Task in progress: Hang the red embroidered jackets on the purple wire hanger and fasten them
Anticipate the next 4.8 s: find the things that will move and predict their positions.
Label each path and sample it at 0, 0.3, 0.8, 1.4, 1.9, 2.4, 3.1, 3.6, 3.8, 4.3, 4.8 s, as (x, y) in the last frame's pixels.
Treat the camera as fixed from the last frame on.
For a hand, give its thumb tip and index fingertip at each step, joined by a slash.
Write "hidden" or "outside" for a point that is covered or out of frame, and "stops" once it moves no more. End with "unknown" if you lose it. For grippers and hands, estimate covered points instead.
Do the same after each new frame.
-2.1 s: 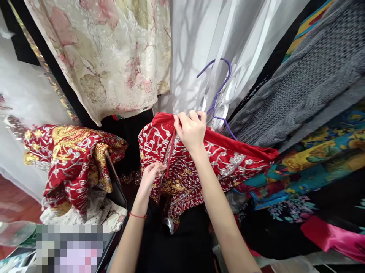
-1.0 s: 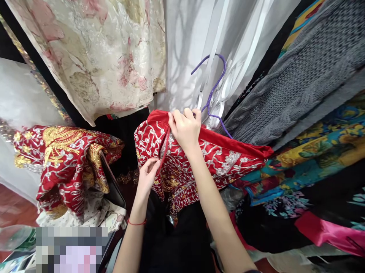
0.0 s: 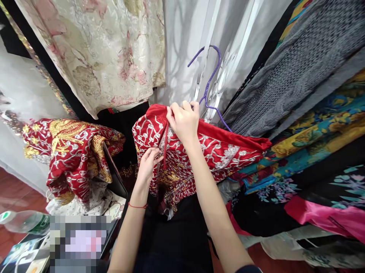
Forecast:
red skirt with silver embroidery: (191, 158) (190, 159) (189, 158) (185, 156) (183, 155) (183, 157) (186, 158) (186, 157) (186, 155) (186, 155) (182, 154)
left hand: (160, 148)/(158, 152) (162, 146)/(162, 151) (160, 145)/(159, 151) (151, 159)/(153, 164) (150, 160)/(153, 164) (147, 162)/(149, 168) (151, 165)/(149, 164) (155, 162)/(156, 166) (156, 161)/(158, 161) (157, 158)/(159, 156) (147, 117)/(141, 110)
right hand: (169, 108)/(169, 114) (169, 108)/(169, 114) (168, 111)/(167, 114) (156, 162)/(154, 162) (151, 157)/(154, 167) (150, 159)/(154, 167) (150, 163)/(149, 165) (153, 156)/(152, 161) (153, 143)/(155, 150) (157, 125)/(158, 132) (239, 136)/(248, 135)

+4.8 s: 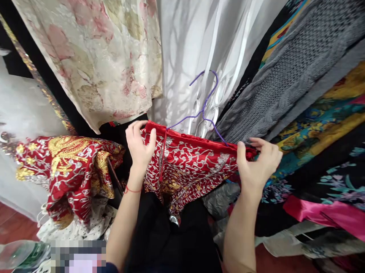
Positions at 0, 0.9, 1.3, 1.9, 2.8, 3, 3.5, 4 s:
left hand: (154, 132)/(147, 125) (147, 141)/(148, 130) (153, 144)/(156, 145) (158, 152)/(152, 147) (153, 172)/(158, 174) (166, 173)/(166, 175) (162, 172)/(158, 166) (160, 176)/(157, 175)
right hand: (240, 146)/(247, 144) (244, 135)/(243, 132) (178, 151)/(182, 152) (162, 152)/(164, 153) (171, 196)/(160, 202) (172, 213)/(163, 220) (172, 207)/(161, 195) (157, 161)/(155, 165)

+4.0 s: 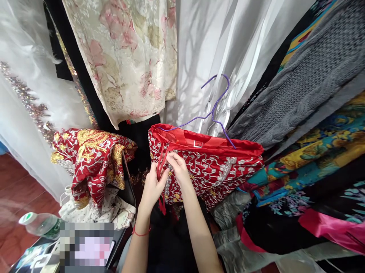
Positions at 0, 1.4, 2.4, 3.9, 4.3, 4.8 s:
left hand: (168, 170)/(165, 169) (165, 157)/(166, 153) (164, 158)/(157, 152) (169, 158)/(165, 154) (161, 154)/(156, 147) (161, 157)/(157, 150)
right hand: (166, 155)/(164, 160) (165, 159)/(167, 159) (169, 161)/(170, 159) (167, 168)/(168, 172) (170, 162)/(169, 171) (173, 160)/(173, 170)

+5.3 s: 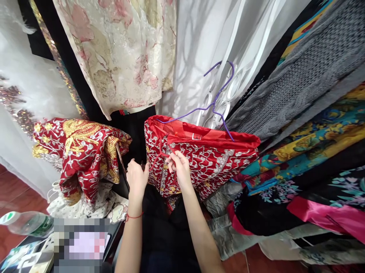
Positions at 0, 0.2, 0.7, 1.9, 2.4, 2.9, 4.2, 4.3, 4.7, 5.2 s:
left hand: (146, 162)/(137, 158) (157, 153)/(160, 154) (140, 135)/(145, 143) (168, 134)/(169, 135) (162, 132)/(165, 132) (163, 133)/(164, 137) (151, 125)/(149, 117) (151, 126)/(156, 115) (159, 122)/(161, 123) (163, 122)/(161, 123)
right hand: (171, 153)/(171, 160) (167, 155)/(167, 159) (183, 138)/(178, 144) (172, 130)/(169, 137) (183, 122)/(175, 130) (175, 136)/(169, 136) (190, 141)/(186, 138) (202, 143)/(199, 137) (247, 144)/(244, 144) (247, 140)/(244, 148)

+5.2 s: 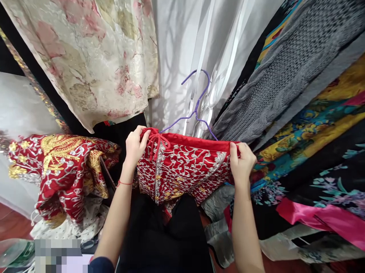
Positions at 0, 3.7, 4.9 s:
red skirt with silver embroidery: (182, 167) (193, 174) (193, 174)
red jacket with gold embroidery: (63, 171) hidden (79, 206)
right hand: (232, 145)/(231, 153) (13, 191)/(8, 162) (102, 181)/(108, 177)

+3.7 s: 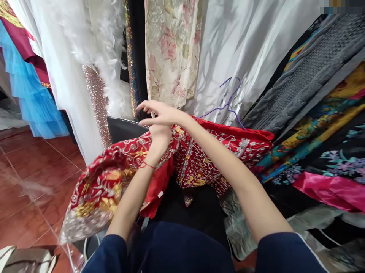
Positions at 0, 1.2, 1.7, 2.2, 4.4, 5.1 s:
red jacket with gold embroidery: hidden (148, 149) (170, 139) (176, 150) (192, 140) (184, 140)
right hand: (143, 123)/(139, 113) (156, 145)/(158, 144) (167, 98)/(167, 99) (193, 112)/(191, 112) (229, 121)/(235, 126) (243, 120)/(239, 127)

